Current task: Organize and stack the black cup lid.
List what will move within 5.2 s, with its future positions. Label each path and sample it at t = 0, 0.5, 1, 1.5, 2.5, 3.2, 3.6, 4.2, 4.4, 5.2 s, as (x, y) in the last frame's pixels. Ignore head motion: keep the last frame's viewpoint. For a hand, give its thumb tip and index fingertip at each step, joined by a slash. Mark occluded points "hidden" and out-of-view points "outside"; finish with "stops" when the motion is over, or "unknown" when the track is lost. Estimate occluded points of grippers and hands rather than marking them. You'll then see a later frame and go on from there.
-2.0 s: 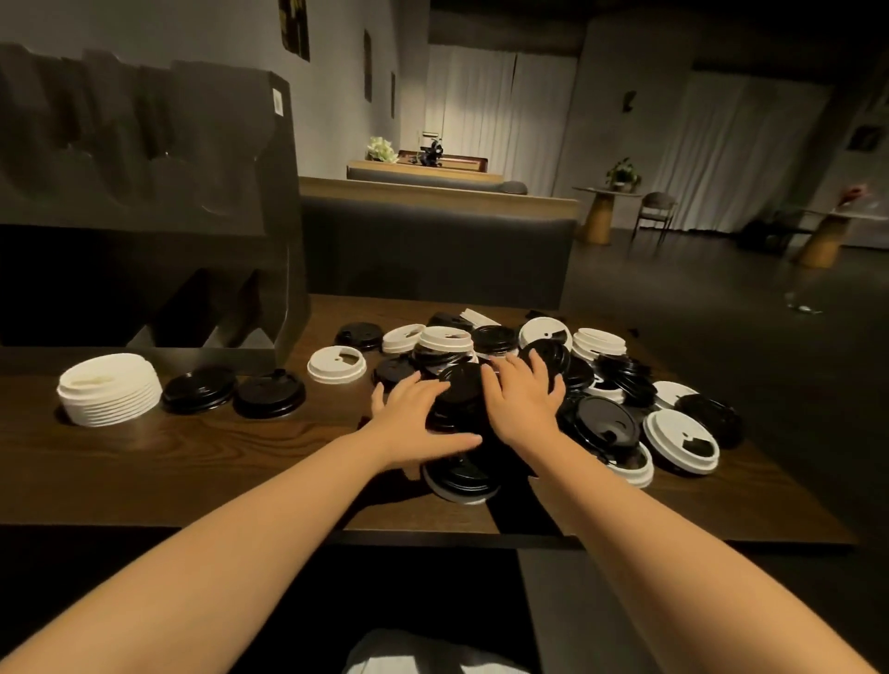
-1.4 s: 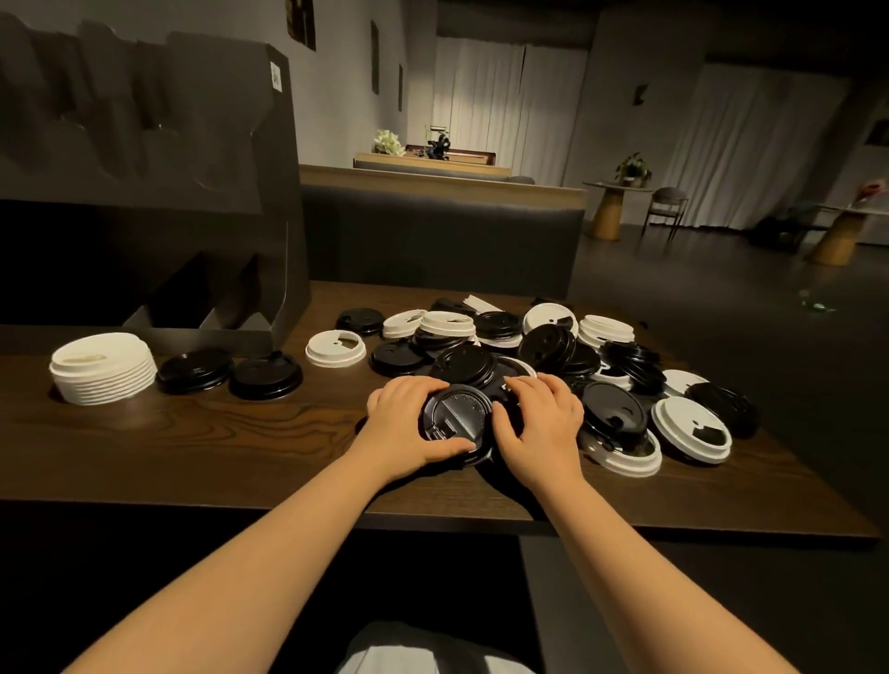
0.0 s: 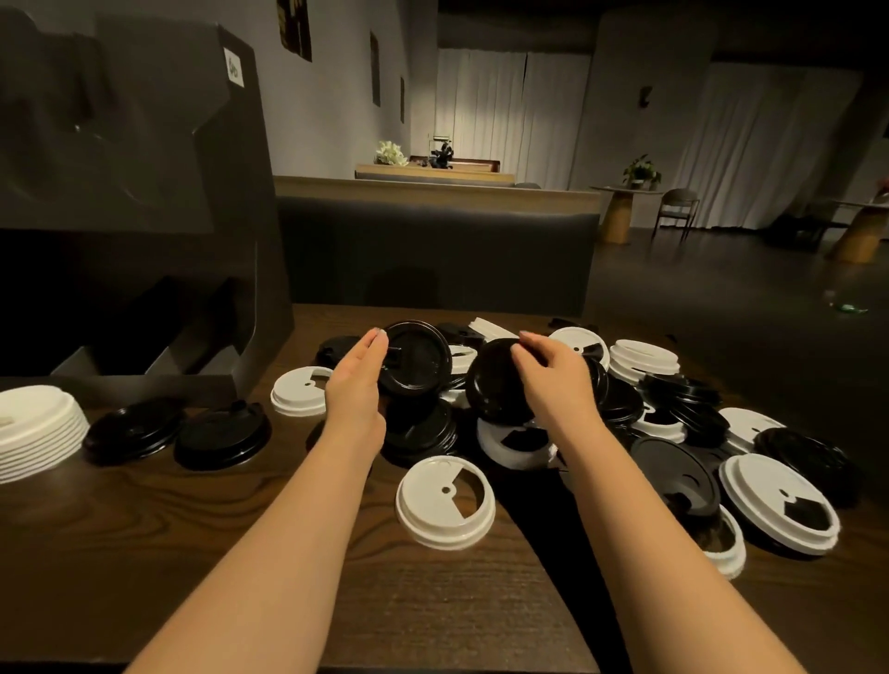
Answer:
black cup lid: (414, 359) (440, 362) (438, 363) hidden hidden hidden hidden hidden hidden hidden
black cup lid: (500, 381) (494, 353) (465, 374) (488, 373) (492, 362) (482, 370) hidden hidden hidden hidden
black cup lid: (420, 429) (420, 429) hidden hidden (423, 416) (461, 385) (452, 389) (456, 374) (467, 390) (329, 376)
left hand: (384, 335)/(376, 330) (427, 352)/(446, 339) (425, 339)/(470, 342) (471, 375)/(475, 354) (451, 425)/(394, 392) (431, 359)/(439, 343) (423, 354)/(429, 342) (440, 365)/(448, 352) (466, 382)/(463, 357) (332, 347)/(317, 338)
right hand: (518, 339)/(519, 324) (519, 358)/(519, 348) (490, 366)/(477, 382) (513, 352)/(523, 340) (513, 364)/(530, 350) (477, 382)/(474, 364) (471, 376)/(456, 364) (470, 381)/(474, 357) (486, 369)/(489, 346) (357, 383)/(369, 366)

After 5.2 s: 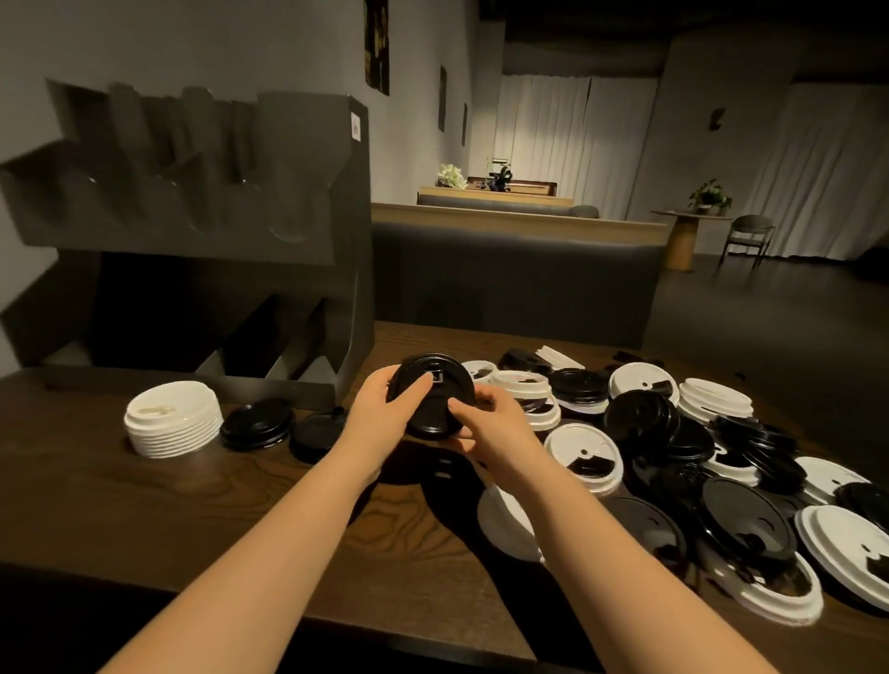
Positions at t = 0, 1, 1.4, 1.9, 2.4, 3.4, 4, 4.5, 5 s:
black cup lid: (431, 395) (381, 405) (353, 456) (344, 480) (324, 461) (267, 419) stops
short stack of black lids: (257, 424) (319, 464) (337, 508) (340, 509) (326, 491) (266, 439) stops
black lid with stopper: (320, 434) (320, 434) (320, 434) (320, 434) (320, 434) (353, 441) (345, 448) (336, 432) (336, 432)
black lid with stopper: hidden (501, 445) (501, 445) (501, 445) (501, 445) (501, 445) (512, 449) (470, 442) (454, 425)
left hand: (430, 369)/(413, 359) (330, 495)/(312, 413) (329, 532)/(337, 418) (325, 534)/(337, 421) (334, 484)/(331, 450) (317, 458)/(353, 429) (356, 437)/(388, 403) (460, 410)/(462, 388) (427, 398)/(420, 387)
right hand: (447, 401)/(454, 387) (409, 394)/(416, 377) (363, 413)/(353, 409) (341, 433)/(349, 445) (336, 444)/(352, 454) (387, 451)/(396, 421) (428, 427)/(453, 413) (448, 456)/(465, 447) (438, 407)/(458, 365)

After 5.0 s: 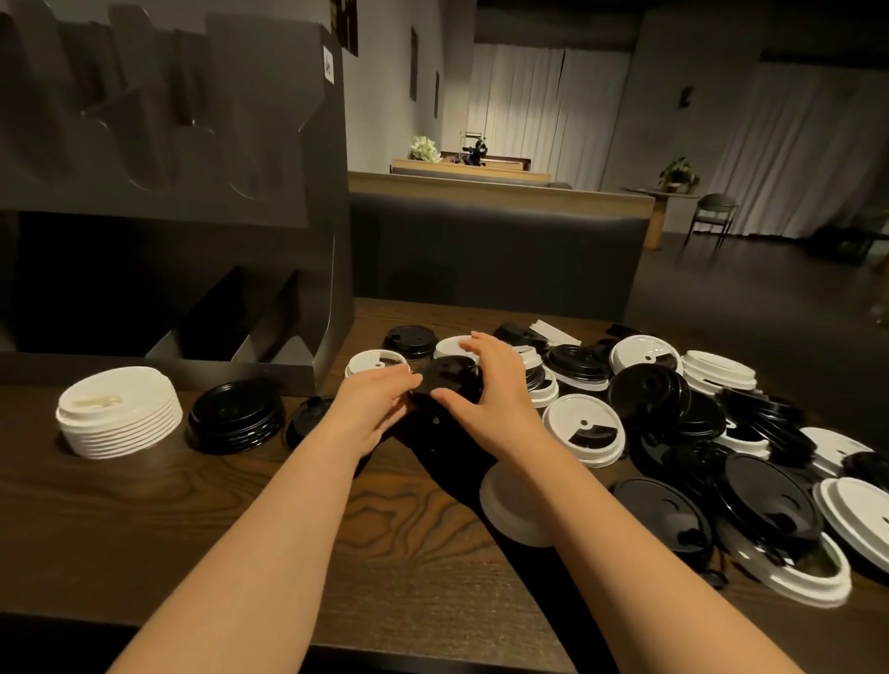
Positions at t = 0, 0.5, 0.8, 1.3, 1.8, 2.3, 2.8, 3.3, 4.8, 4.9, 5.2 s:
black lid with stopper: (314, 421) (314, 421) (314, 421) (314, 421) (314, 421) (314, 421) (314, 421) (314, 421) (418, 436) stops
black lid with stopper: (450, 379) (388, 352) (380, 355) (385, 349) (416, 352) (413, 354) hidden hidden hidden hidden hidden
black lid with stopper: (451, 408) (433, 391) (440, 407) (450, 399) (443, 365) (436, 365) (441, 373) (447, 382) (479, 361) (477, 371) (484, 355)
left hand: (420, 379)/(411, 367) (372, 365)/(353, 338) (378, 367)/(367, 350) (386, 340)/(391, 339) (410, 350)/(428, 340) (401, 350)/(433, 342) (436, 359)/(445, 344) (425, 354)/(429, 361) (421, 456)/(377, 386) (424, 457)/(386, 385) (432, 462)/(407, 422)
right hand: (435, 389)/(455, 341) (424, 406)/(430, 374) (426, 421)/(448, 417) (428, 419)/(448, 370) (425, 398)/(460, 317) (418, 398)/(457, 317) (462, 367)/(480, 329) (473, 370)/(472, 347) (511, 371)/(513, 346) (511, 369)/(512, 348) (510, 375)/(518, 345)

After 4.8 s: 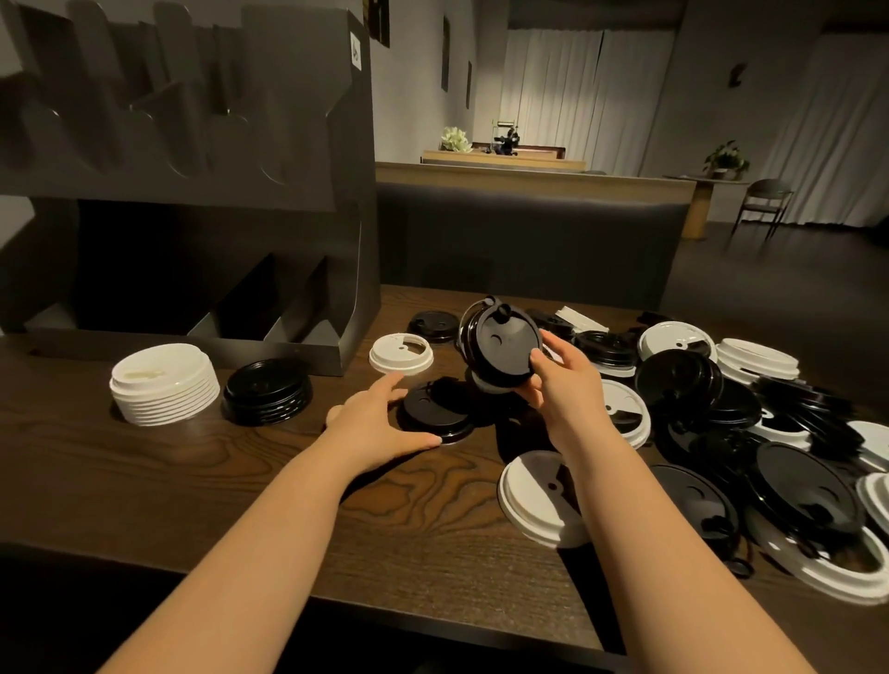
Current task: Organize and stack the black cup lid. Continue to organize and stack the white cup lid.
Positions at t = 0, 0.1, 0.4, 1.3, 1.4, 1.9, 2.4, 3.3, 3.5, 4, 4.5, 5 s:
black lid with stopper: (436, 411) (437, 412) (438, 416) (423, 434) (422, 433) (425, 433) hidden hidden hidden hidden hidden hidden
black lid with stopper: (500, 343) (497, 353) (505, 337) (424, 406) (421, 405) (426, 407) (426, 397) (429, 383) (397, 388) (357, 404) stops
white cup lid: (547, 497) (547, 497) (547, 497) (547, 497) (547, 497) (547, 497) (547, 497) (547, 497) (547, 497) (547, 497) (571, 501) (525, 361)
white cup lid: (621, 414) (621, 414) (621, 414) (621, 414) (621, 414) (621, 414) (621, 414) (621, 414) (621, 414) (621, 414) (621, 414) (597, 420)
white cup lid: (502, 352) (502, 352) (502, 352) (502, 352) (502, 352) (502, 352) (502, 352) (502, 352) (502, 352) (502, 352) (514, 364) (557, 371)
left hand: (441, 434)/(399, 367) (443, 435)/(408, 366) (451, 439)/(428, 401) (409, 389)/(389, 387) (407, 388)/(389, 381) (418, 384)/(423, 386) (435, 400)/(404, 355) (428, 366)/(417, 338) (383, 357)/(365, 337) (433, 411)/(442, 400) (568, 536)/(538, 474) (554, 368)/(525, 338)
right hand: (532, 353)/(535, 329) (532, 351)/(534, 330) (531, 357)/(541, 328) (436, 406)/(446, 378) (436, 404)/(439, 380) (456, 417)/(427, 387) (433, 414)/(459, 361) (447, 377)/(456, 330) (438, 390)/(433, 362) (511, 385)/(477, 363) (543, 356)/(524, 346) (570, 392)/(572, 362)

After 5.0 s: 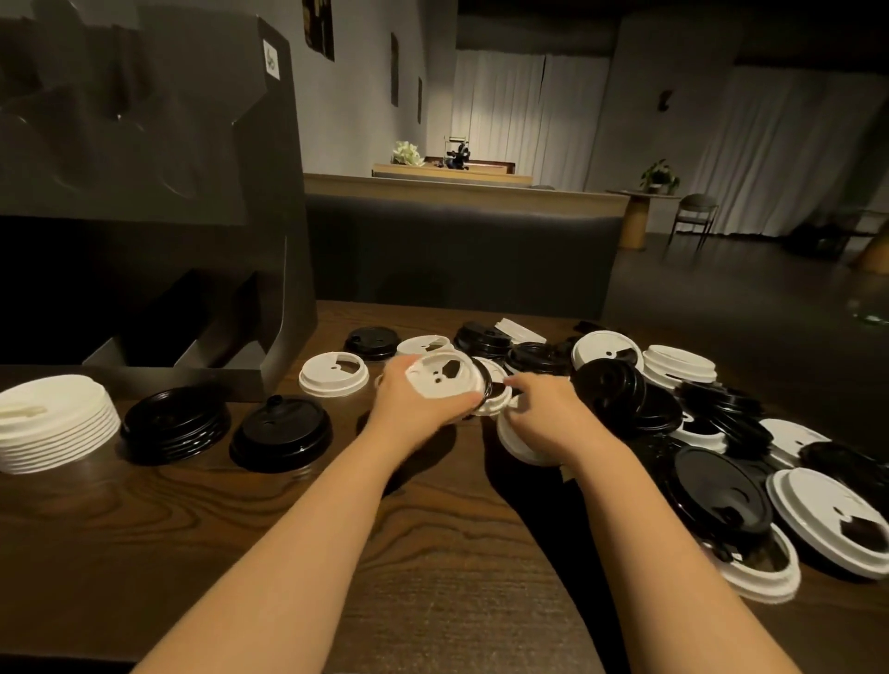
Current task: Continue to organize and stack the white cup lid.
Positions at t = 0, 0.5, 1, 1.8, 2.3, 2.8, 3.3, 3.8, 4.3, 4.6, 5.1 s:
white cup lid: (528, 434) (518, 378) (491, 389) (489, 378) (481, 398) (463, 385) (394, 348) (439, 361) (444, 364) (432, 360) (428, 368)
white cup lid: (490, 385) (490, 385) (490, 385) (490, 385) (490, 385) (475, 382) (459, 380) (463, 403) (474, 395) (475, 386) (479, 368)
left hand: (482, 384)/(453, 354) (461, 382)/(435, 358) (452, 391)/(454, 354) (454, 355)/(477, 363) (499, 394)/(499, 399) (451, 367)/(451, 362) (376, 342)/(373, 357) (420, 352)/(434, 357) (423, 354)/(439, 362) (412, 349)/(428, 357) (429, 355)/(430, 346)
right hand: (502, 406)/(505, 375) (476, 393)/(516, 319) (527, 329)/(495, 363) (516, 350)/(511, 387) (515, 359)/(524, 375) (496, 356)/(491, 356) (438, 422)/(462, 406) (430, 402)/(462, 351) (438, 408)/(458, 364) (440, 392)/(447, 365) (461, 400)/(474, 339)

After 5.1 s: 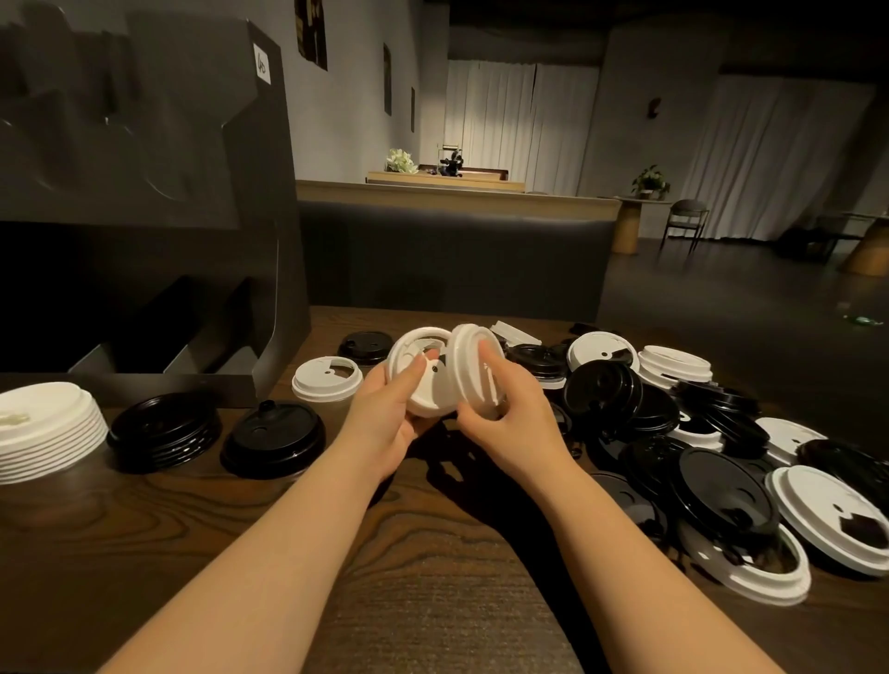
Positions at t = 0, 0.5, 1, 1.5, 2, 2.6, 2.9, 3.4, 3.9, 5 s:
white cup lid: (475, 370) (441, 363) (444, 372) (438, 392) (442, 378) (419, 364) (321, 341) (110, 371) outside (12, 390)
left hand: (424, 358)/(425, 349) (398, 345)/(433, 347) (436, 348)/(447, 351) (419, 342)/(426, 357) (432, 365)/(438, 361) (405, 328)/(402, 322) (308, 313)/(308, 308) (97, 334)/(101, 341) outside outside
right hand: (457, 402)/(470, 341) (455, 413)/(437, 364) (441, 420)/(433, 352) (439, 429)/(461, 330) (443, 410)/(477, 334) (450, 365)/(448, 319) (353, 336)/(358, 312) (163, 332)/(158, 311) (68, 340)/(71, 350) (40, 390)/(68, 375)

